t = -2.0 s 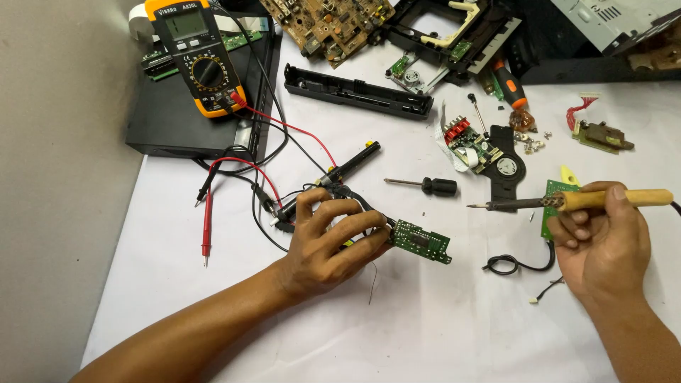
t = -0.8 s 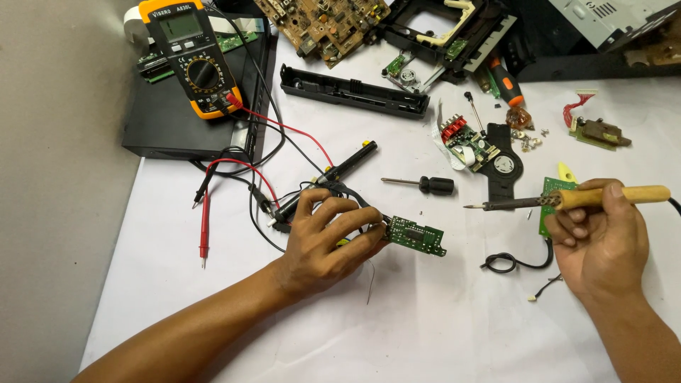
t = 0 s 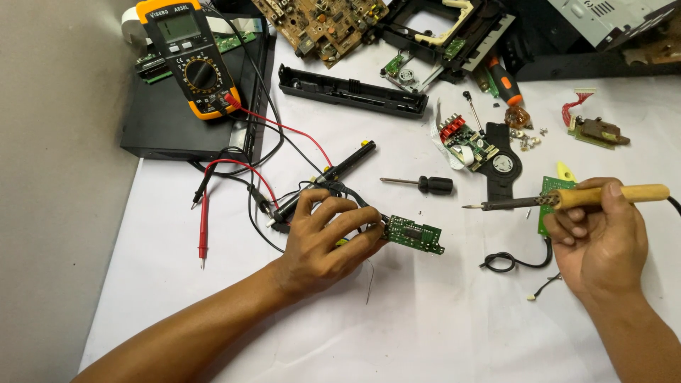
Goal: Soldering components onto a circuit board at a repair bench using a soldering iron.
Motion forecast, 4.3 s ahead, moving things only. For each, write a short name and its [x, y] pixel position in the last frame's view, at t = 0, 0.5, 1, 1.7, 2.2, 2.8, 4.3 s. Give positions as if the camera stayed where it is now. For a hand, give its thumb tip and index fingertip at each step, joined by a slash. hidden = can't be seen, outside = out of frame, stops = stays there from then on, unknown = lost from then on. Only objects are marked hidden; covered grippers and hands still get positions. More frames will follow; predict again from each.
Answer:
wooden-handled soldering iron: [569, 198] [569, 198] [567, 198] [570, 200] [568, 201] [566, 201] [555, 202]
left hand: [389, 225]/[375, 233] [389, 226]/[376, 232] [393, 227]/[373, 234] [401, 262]/[387, 249] [375, 283]/[360, 270] [367, 275]/[357, 267] [396, 263]/[383, 259]
right hand: [608, 182]/[585, 193] [608, 184]/[585, 192] [606, 183]/[582, 194] [612, 184]/[587, 193] [610, 185]/[586, 198] [604, 187]/[581, 197] [594, 188]/[567, 200]

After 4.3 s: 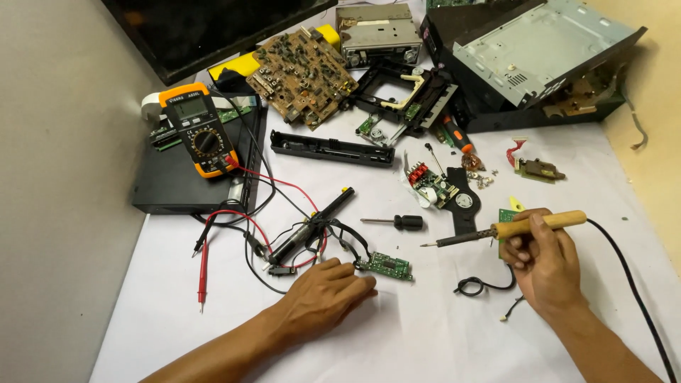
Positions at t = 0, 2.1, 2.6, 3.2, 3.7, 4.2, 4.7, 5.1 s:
wooden-handled soldering iron: [507, 229] [506, 239] [503, 245] [508, 252] [510, 259] [504, 259] stops
right hand: [534, 215]/[516, 227] [529, 227]/[523, 232] [525, 235]/[518, 240] [531, 242]/[526, 247] [533, 250]/[528, 254] [527, 250]/[521, 255] stops

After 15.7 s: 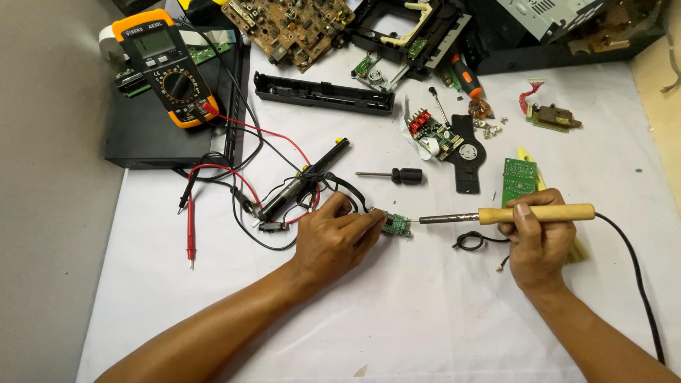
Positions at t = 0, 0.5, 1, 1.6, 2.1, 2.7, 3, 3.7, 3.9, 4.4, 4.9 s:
wooden-handled soldering iron: [500, 215] [503, 213] [501, 214] [500, 214] [500, 214] [500, 215] [506, 212] [508, 207] [511, 205] [536, 195] [545, 193]
left hand: [382, 216]/[381, 213] [382, 215]/[382, 214] [382, 215]/[381, 215] [382, 216]/[381, 215] [383, 216]/[382, 214] [383, 216]/[381, 215] [382, 217]/[382, 215] [386, 261]/[384, 260] [390, 246]/[389, 239] [395, 237]/[388, 214] [384, 217]/[377, 192]
right hand: [522, 205]/[517, 209] [527, 203]/[522, 208] [524, 203]/[518, 209] [523, 203]/[519, 209] [524, 203]/[518, 209] [523, 203]/[519, 209] [532, 201]/[528, 207] [535, 195]/[529, 203] [540, 194]/[534, 201] [569, 186]/[560, 196] [580, 185]/[566, 195]

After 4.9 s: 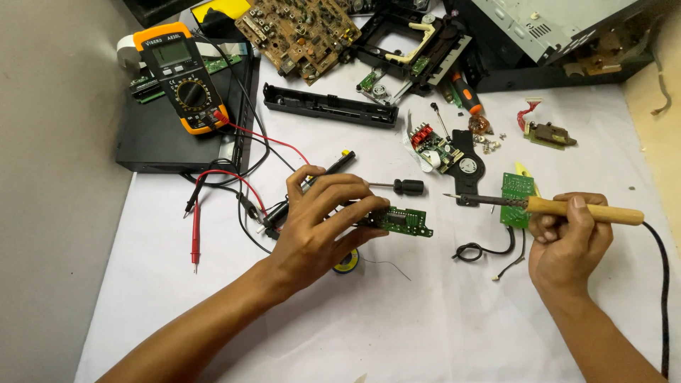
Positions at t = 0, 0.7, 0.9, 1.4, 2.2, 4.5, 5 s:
wooden-handled soldering iron: [542, 206] [538, 207] [537, 207] [537, 207] [527, 208] [513, 214] [506, 218]
small green circuit board with black cable: [400, 220] [407, 227] [407, 227] [400, 218] [371, 225] [378, 227] [378, 227]
left hand: [387, 225]/[382, 201] [391, 238]/[386, 207] [389, 238]/[386, 208] [385, 229]/[383, 204] [376, 227]/[359, 219] outside [378, 270]/[373, 263]
right hand: [575, 200]/[562, 210] [570, 200]/[561, 212] [570, 199]/[557, 211] [568, 200]/[556, 210] [558, 201]/[547, 210] [543, 206]/[534, 212] [535, 210]/[526, 215]

